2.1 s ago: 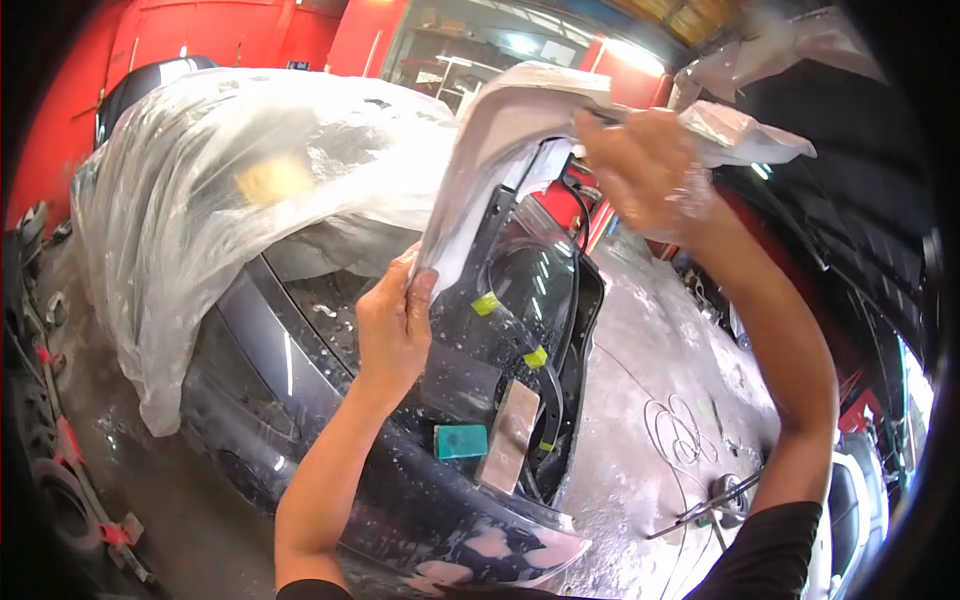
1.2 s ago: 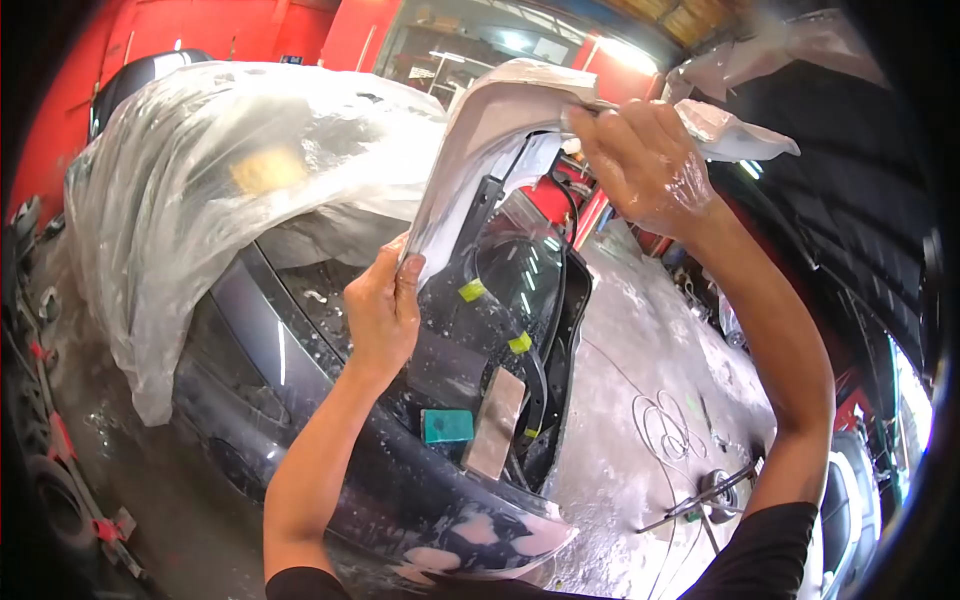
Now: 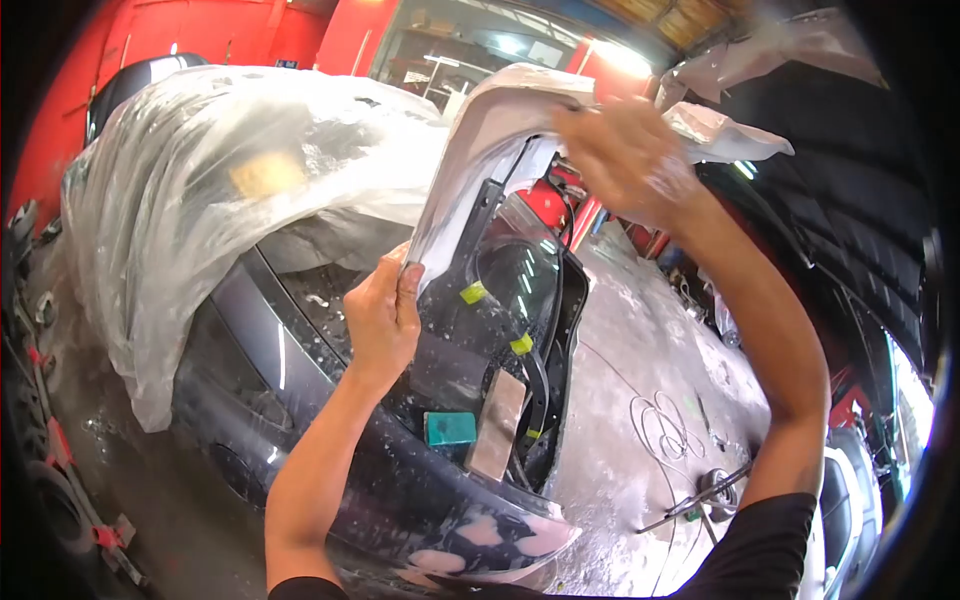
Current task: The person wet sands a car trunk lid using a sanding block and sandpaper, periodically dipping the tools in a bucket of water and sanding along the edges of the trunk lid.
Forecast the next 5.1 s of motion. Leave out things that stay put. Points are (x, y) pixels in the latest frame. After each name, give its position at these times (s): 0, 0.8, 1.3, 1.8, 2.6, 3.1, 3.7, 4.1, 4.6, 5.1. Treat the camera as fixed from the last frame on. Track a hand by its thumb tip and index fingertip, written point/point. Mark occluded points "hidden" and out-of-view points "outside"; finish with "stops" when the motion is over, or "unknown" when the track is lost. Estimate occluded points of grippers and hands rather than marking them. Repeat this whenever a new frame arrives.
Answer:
small folded gray sandpaper: (582, 109) (508, 107) (544, 100) (474, 120) (475, 274) (492, 197) (474, 141) (498, 113) (477, 145) (512, 114)
left hand: (415, 261)/(413, 241) (413, 261)/(413, 242) (416, 260)/(414, 238) (410, 267)/(411, 245) (479, 305)/(481, 281) (503, 220)/(483, 219) (469, 168)/(474, 136) (484, 153)/(505, 129) (452, 187)/(474, 160) (483, 146)/(506, 120)
right hand: (578, 155)/(566, 134) (523, 155)/(512, 137) (552, 148)/(551, 134) (494, 164)/(491, 142) (489, 307)/(494, 282) (528, 328)/(530, 289) (516, 342)/(515, 309) stops

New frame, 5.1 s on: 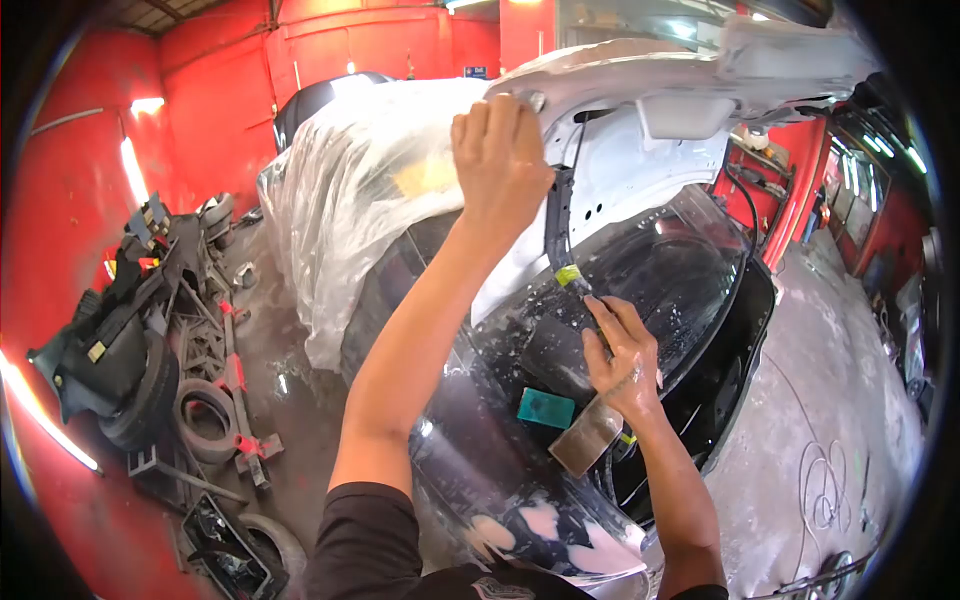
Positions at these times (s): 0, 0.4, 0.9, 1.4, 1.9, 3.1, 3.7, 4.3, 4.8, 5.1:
small folded gray sandpaper: (531, 102) (515, 113) (528, 110) (523, 120) (542, 105) (511, 138) (513, 131) (539, 91) (521, 109) (540, 97)
left hand: (515, 137)/(523, 110) (503, 156)/(513, 138) (520, 140)/(525, 111) (505, 150)/(515, 125) (533, 135)/(542, 118) (503, 163)/(503, 144) (499, 158)/(507, 132) (536, 128)/(542, 100) (504, 142)/(511, 119) (527, 128)/(539, 107)

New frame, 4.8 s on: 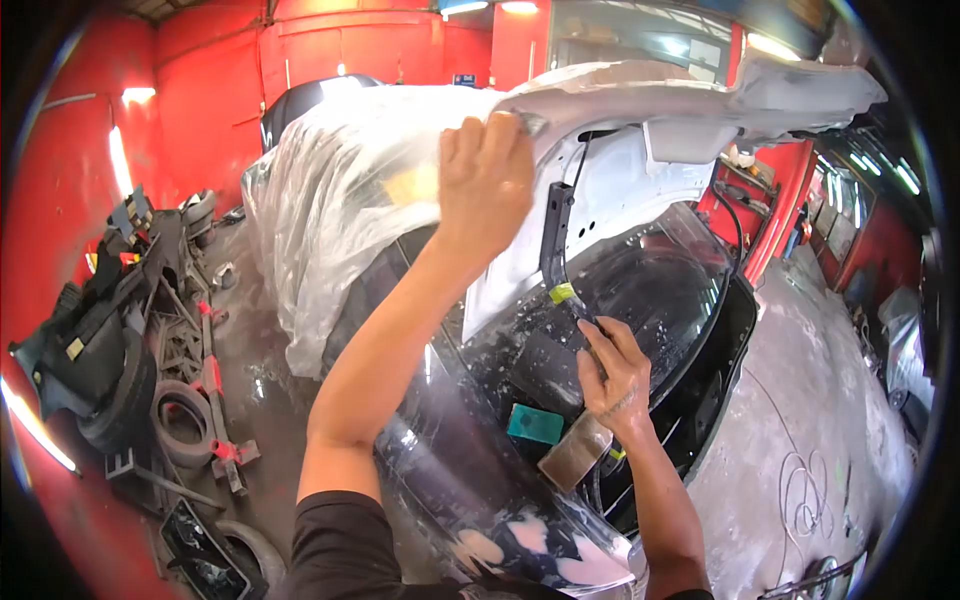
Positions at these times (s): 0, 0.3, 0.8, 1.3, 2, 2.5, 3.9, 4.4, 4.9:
small folded gray sandpaper: (531, 124) (553, 114) (517, 134) (553, 108) (561, 107) (520, 142) (527, 138) (555, 111) (539, 118)
left hand: (511, 157)/(521, 134) (537, 145)/(551, 124) (504, 172)/(514, 154) (547, 147)/(559, 119) (559, 144)/(561, 128) (501, 175)/(512, 155) (507, 169)/(518, 145) (554, 150)/(564, 132) (527, 154)/(534, 141)

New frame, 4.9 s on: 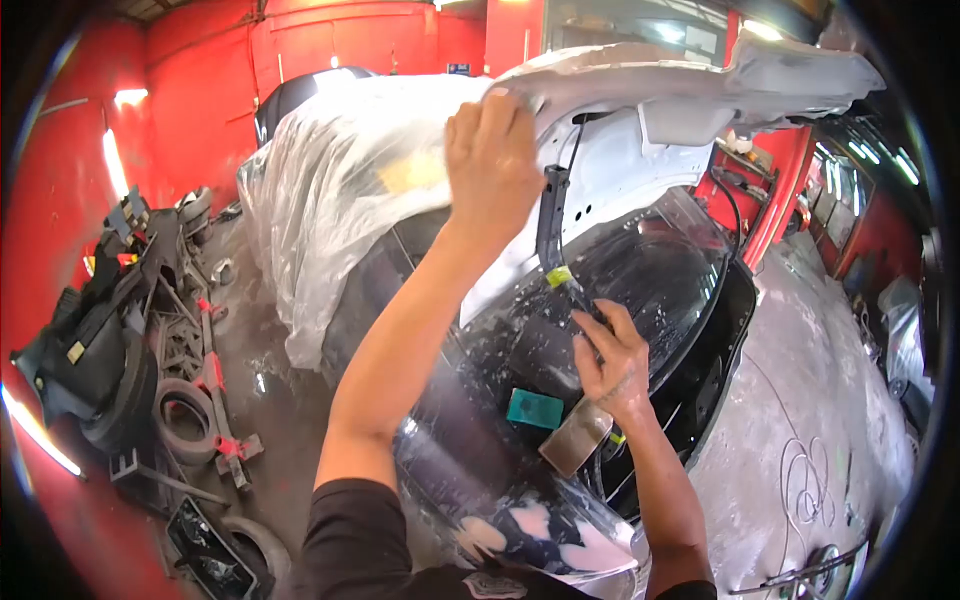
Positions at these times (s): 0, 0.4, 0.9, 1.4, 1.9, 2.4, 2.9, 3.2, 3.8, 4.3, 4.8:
small folded gray sandpaper: (531, 100) (510, 137) (512, 288) (509, 397) (511, 394) (512, 396) (509, 396) (510, 394) (507, 395) (474, 333) (556, 268)
left hand: (520, 136)/(526, 123) (496, 164)/(507, 152) (495, 281)/(507, 264) (504, 407)/(508, 394) (511, 406)/(512, 395) (512, 407)/(514, 396) (509, 407)/(512, 395) (510, 405)/(512, 393) (504, 406)/(505, 394) (494, 342)/(484, 341) (528, 332)/(526, 303)
right hand: (579, 345)/(578, 320) (582, 343)/(580, 314) (599, 260)/(592, 205) (569, 169)/(516, 92) (587, 176)/(531, 101) (539, 264)/(487, 213) (536, 242)/(488, 179) (556, 204)/(515, 131) (696, 135)/(608, 86) (493, 373)/(478, 326) (584, 289)/(563, 257)

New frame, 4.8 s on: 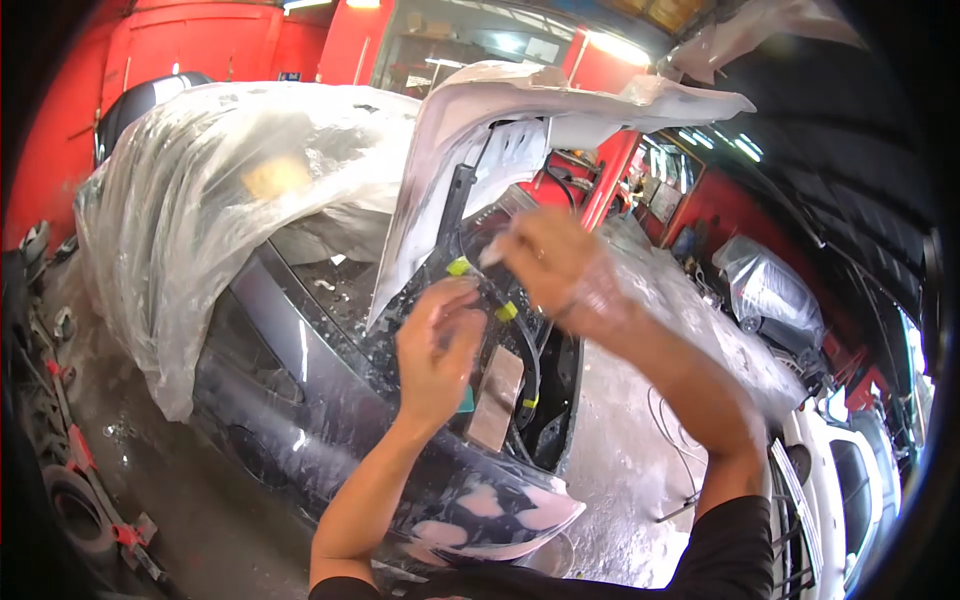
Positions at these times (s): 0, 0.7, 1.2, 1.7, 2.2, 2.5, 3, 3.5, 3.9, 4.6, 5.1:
small folded gray sandpaper: (494, 250) hidden hidden (519, 95) (590, 97) (578, 96) (526, 80) (508, 75) (519, 74) (506, 83) (484, 87)
left hand: (474, 311)/(465, 286) (402, 254)/(388, 260) (405, 258)/(393, 263) stops
right hand: (517, 266)/(505, 240) (564, 114)/(567, 102) (586, 119)/(588, 106) (547, 99)/(536, 86) (605, 104)/(588, 85) (601, 103)/(593, 89) (537, 83)/(547, 69) (529, 81)/(547, 71) (519, 76)/(535, 67) (521, 83)/(527, 73) (511, 88)/(520, 73)

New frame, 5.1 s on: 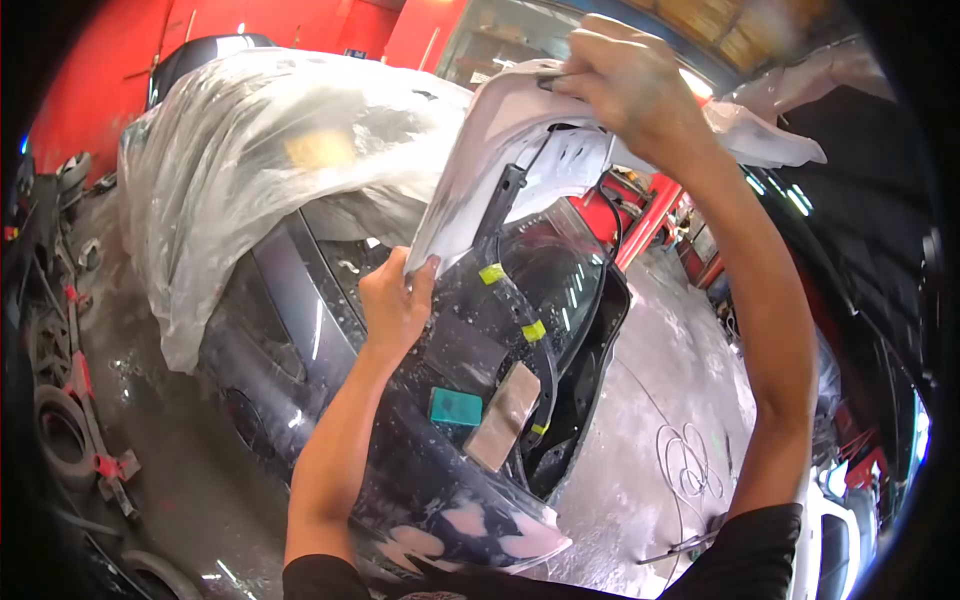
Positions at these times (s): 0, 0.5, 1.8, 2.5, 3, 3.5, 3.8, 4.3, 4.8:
small folded gray sandpaper: (549, 81) (651, 98) (582, 81) (540, 73) (577, 78) (594, 79) (592, 83) (566, 83) (682, 123)
right hand: (579, 87)/(591, 72) (657, 102)/(682, 101) (585, 83)/(601, 76) (568, 80)/(579, 70) (581, 91)/(612, 76) (608, 88)/(634, 81) (601, 90)/(634, 80) (574, 85)/(603, 73) (688, 133)/(681, 113)

